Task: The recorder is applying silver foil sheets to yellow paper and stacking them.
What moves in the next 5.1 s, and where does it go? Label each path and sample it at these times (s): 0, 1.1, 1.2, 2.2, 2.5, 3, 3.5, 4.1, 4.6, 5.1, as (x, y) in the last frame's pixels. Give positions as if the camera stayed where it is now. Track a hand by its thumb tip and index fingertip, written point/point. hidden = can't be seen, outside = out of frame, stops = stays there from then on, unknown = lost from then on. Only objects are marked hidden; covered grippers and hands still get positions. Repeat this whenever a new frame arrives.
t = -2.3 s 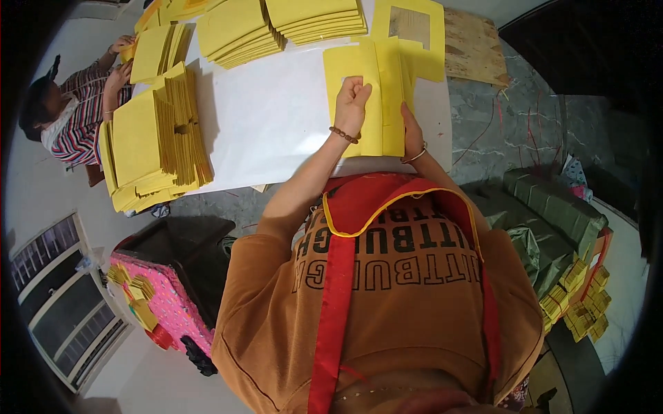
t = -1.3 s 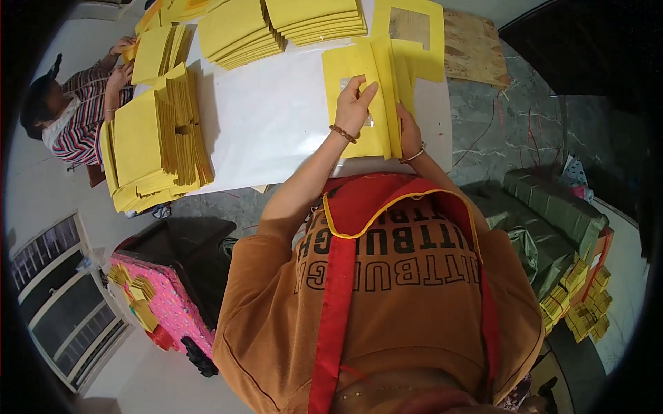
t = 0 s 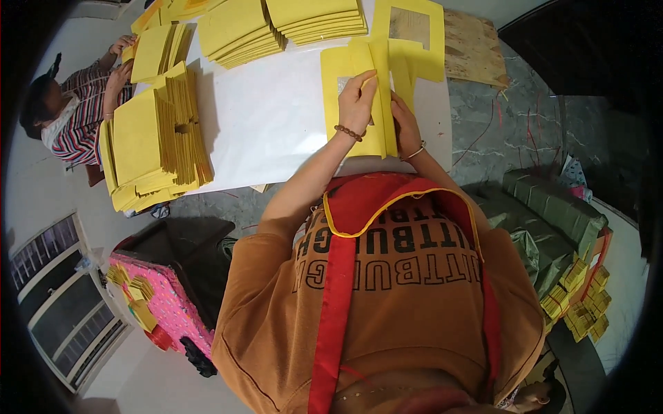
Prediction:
left hand: (375, 86)/(372, 75) (386, 89)/(378, 79) (390, 90)/(378, 78) (362, 87)/(367, 74) (383, 86)/(376, 77) (383, 89)/(375, 78) (372, 90)/(369, 87) (383, 89)/(377, 77) (375, 85)/(373, 82) (368, 84)/(371, 76)
right hand: (394, 102)/(382, 91) (391, 106)/(384, 91) (391, 106)/(385, 92) (377, 110)/(377, 92) (378, 104)/(381, 86) (378, 111)/(375, 98) (392, 104)/(383, 91) stops

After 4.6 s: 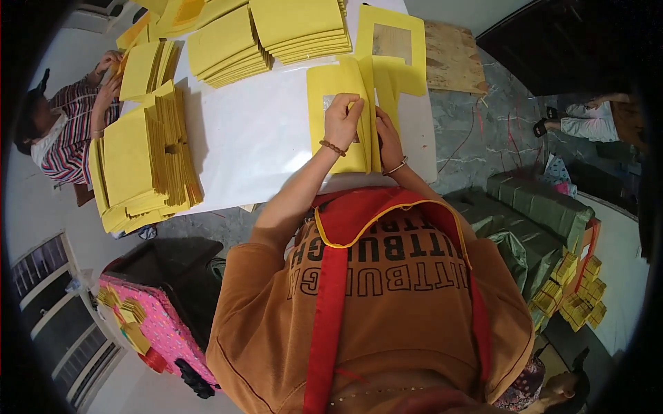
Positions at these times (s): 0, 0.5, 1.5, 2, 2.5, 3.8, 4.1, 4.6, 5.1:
left hand: (360, 102)/(358, 99) (354, 102)/(356, 93) (361, 102)/(358, 99) (352, 100)/(349, 87) (374, 102)/(364, 89) (350, 104)/(355, 98) (364, 104)/(357, 95) (365, 104)/(359, 94) (375, 110)/(364, 97)
right hand: (377, 119)/(368, 107) (375, 120)/(370, 107) (377, 120)/(370, 108) (382, 119)/(370, 107) (375, 119)/(370, 106) (366, 120)/(359, 108) (362, 119)/(359, 106) (364, 120)/(360, 106) (377, 117)/(371, 108)

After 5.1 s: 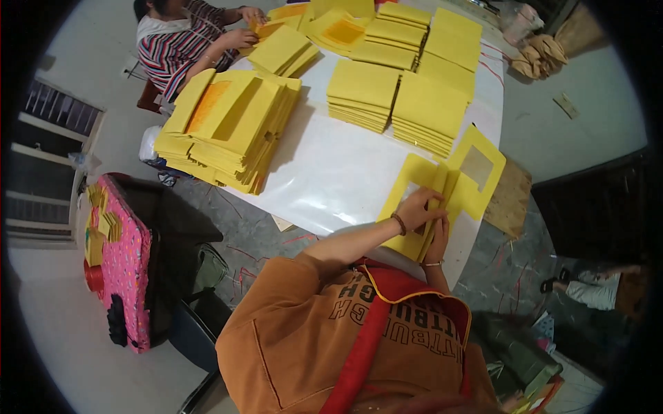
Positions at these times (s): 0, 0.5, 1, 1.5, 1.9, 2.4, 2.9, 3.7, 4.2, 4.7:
left hand: (442, 213)/(439, 198) (428, 202)/(430, 195) (424, 196)/(430, 192) (427, 204)/(435, 196) (434, 207)/(435, 195) stops
right hand: (438, 219)/(436, 209) (423, 215)/(426, 205) (426, 215)/(429, 205) (427, 215)/(431, 205) (428, 214)/(430, 205) (427, 216)/(431, 206) (428, 215)/(430, 206) (425, 216)/(429, 206) (431, 216)/(435, 206) (423, 216)/(430, 209)

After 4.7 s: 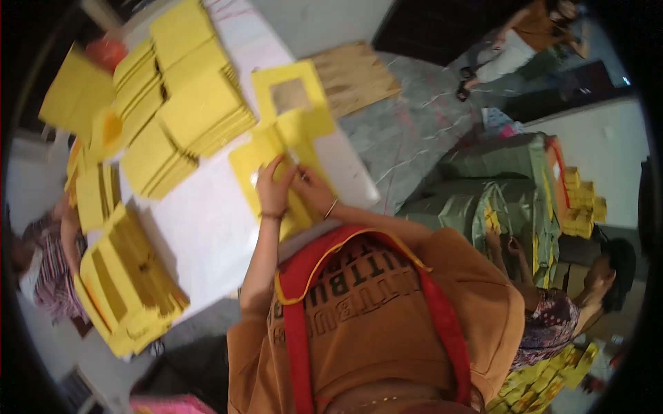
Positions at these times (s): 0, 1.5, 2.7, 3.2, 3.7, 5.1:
right hand: (290, 181)/(291, 168) (295, 178)/(294, 162) (305, 166)/(295, 166) stops

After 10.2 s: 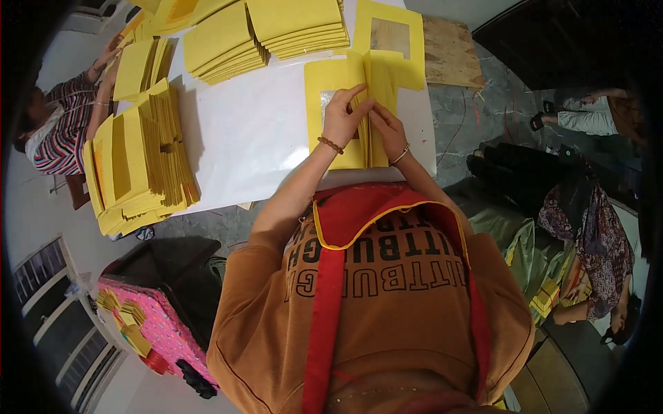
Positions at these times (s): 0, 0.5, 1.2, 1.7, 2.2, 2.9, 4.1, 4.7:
right hand: (372, 114)/(368, 102) (371, 114)/(366, 102) (374, 113)/(368, 99) (373, 116)/(368, 103) (378, 116)/(373, 106) (383, 109)/(376, 97) (369, 114)/(375, 95) (349, 114)/(351, 99)

